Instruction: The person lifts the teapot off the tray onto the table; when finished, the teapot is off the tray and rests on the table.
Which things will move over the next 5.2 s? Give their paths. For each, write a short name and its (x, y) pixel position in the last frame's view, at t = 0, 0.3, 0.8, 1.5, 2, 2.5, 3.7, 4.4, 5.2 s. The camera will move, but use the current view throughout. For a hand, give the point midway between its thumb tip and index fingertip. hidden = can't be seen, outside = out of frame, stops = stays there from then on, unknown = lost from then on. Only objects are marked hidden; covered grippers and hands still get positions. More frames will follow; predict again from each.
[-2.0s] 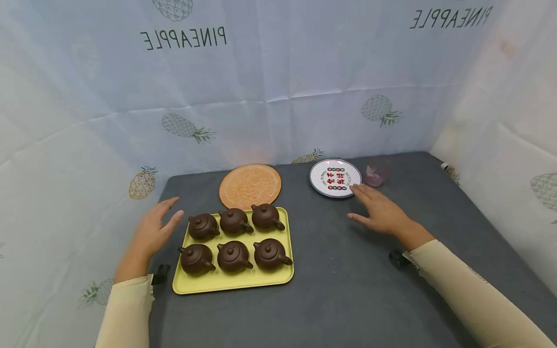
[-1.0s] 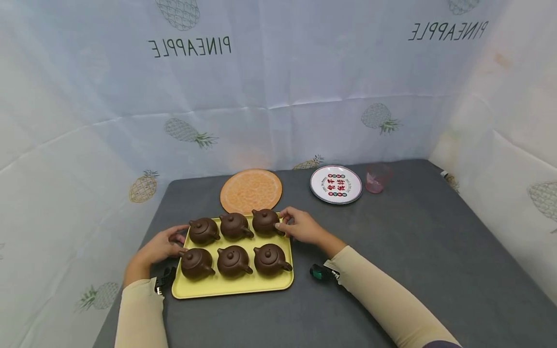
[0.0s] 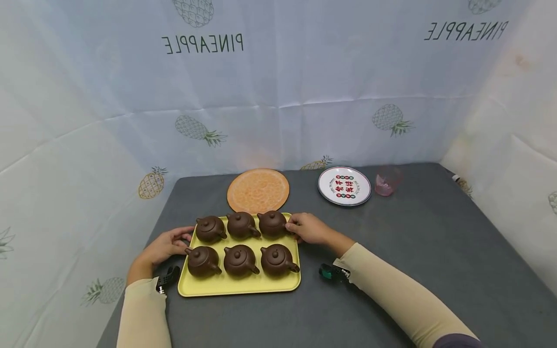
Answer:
brown clay teapot: (272, 223) (279, 221) (292, 219) (314, 222) stops
brown clay teapot: (277, 260) (277, 260) (277, 260) (277, 260) (277, 260) (277, 260) (276, 259) (277, 261) (304, 225)
right hand: (287, 231) (293, 229) (310, 227) (330, 232) (332, 228) (331, 223) (289, 269) (294, 267) (323, 231)

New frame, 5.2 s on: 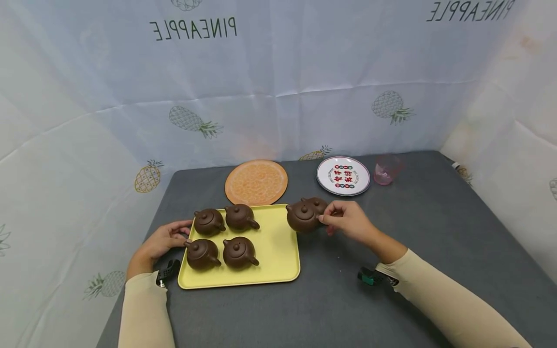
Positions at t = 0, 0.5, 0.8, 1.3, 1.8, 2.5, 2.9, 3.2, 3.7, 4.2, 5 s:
brown clay teapot: (303, 217) (335, 199) (344, 199) (347, 204) (346, 208) stops
right hand: (323, 222) (355, 205) (363, 207) (365, 211) (363, 213) (363, 214) (361, 207) (332, 214) (285, 238) (255, 258) (250, 261)

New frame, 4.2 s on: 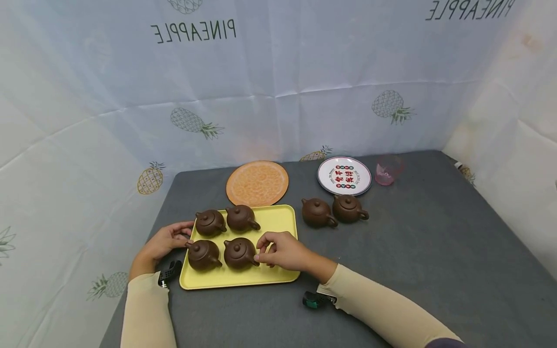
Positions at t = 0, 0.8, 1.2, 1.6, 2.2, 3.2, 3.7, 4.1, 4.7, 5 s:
brown clay teapot: (239, 253) (239, 254) (239, 254) (241, 251) (272, 225) (354, 196) (379, 197) (383, 202) stops
right hand: (255, 258) (251, 261) (250, 257) (254, 252) (288, 226) (374, 202) (400, 203) (403, 207) stops

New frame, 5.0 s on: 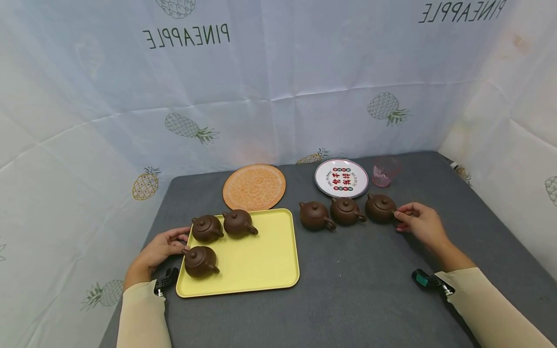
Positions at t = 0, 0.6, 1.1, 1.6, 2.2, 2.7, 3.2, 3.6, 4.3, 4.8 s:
brown clay teapot: (238, 223) (238, 223) (238, 223) (238, 223) (238, 223) (237, 223) (237, 223) (242, 226) (265, 230) (295, 235)
right hand: (400, 213) (401, 205) (341, 200) (281, 220) (254, 222) (246, 229) (245, 233) (252, 235) (281, 240) (313, 246)

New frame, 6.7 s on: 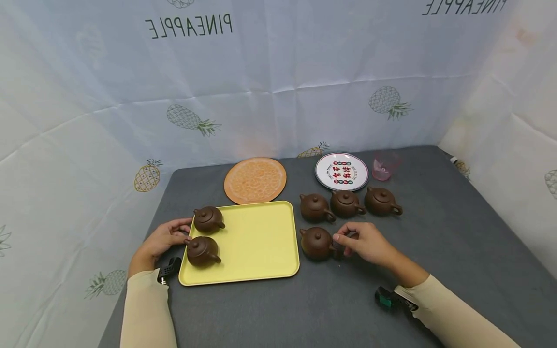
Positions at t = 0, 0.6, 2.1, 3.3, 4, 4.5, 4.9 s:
brown clay teapot: (202, 251) (202, 251) (201, 251) (221, 255) (284, 230) (322, 228) (342, 232)
right hand: (337, 242) (279, 239) (208, 264) (236, 263) (305, 238) (345, 238) (367, 242)

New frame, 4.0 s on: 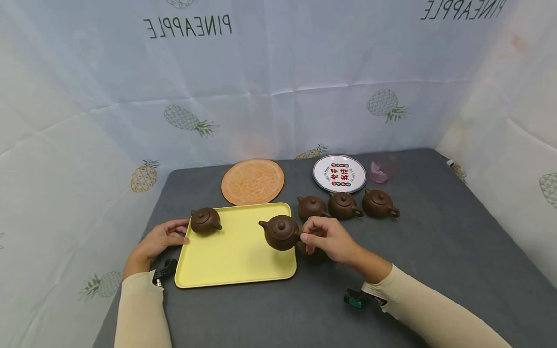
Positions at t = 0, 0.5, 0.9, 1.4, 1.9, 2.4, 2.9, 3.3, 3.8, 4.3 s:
brown clay teapot: (282, 232) (320, 231) (339, 235) (351, 238) (352, 240) stops
right hand: (303, 241) (343, 241) (364, 245) (373, 248) (374, 250) (372, 251) (372, 236) (321, 221) (256, 221) (224, 224)

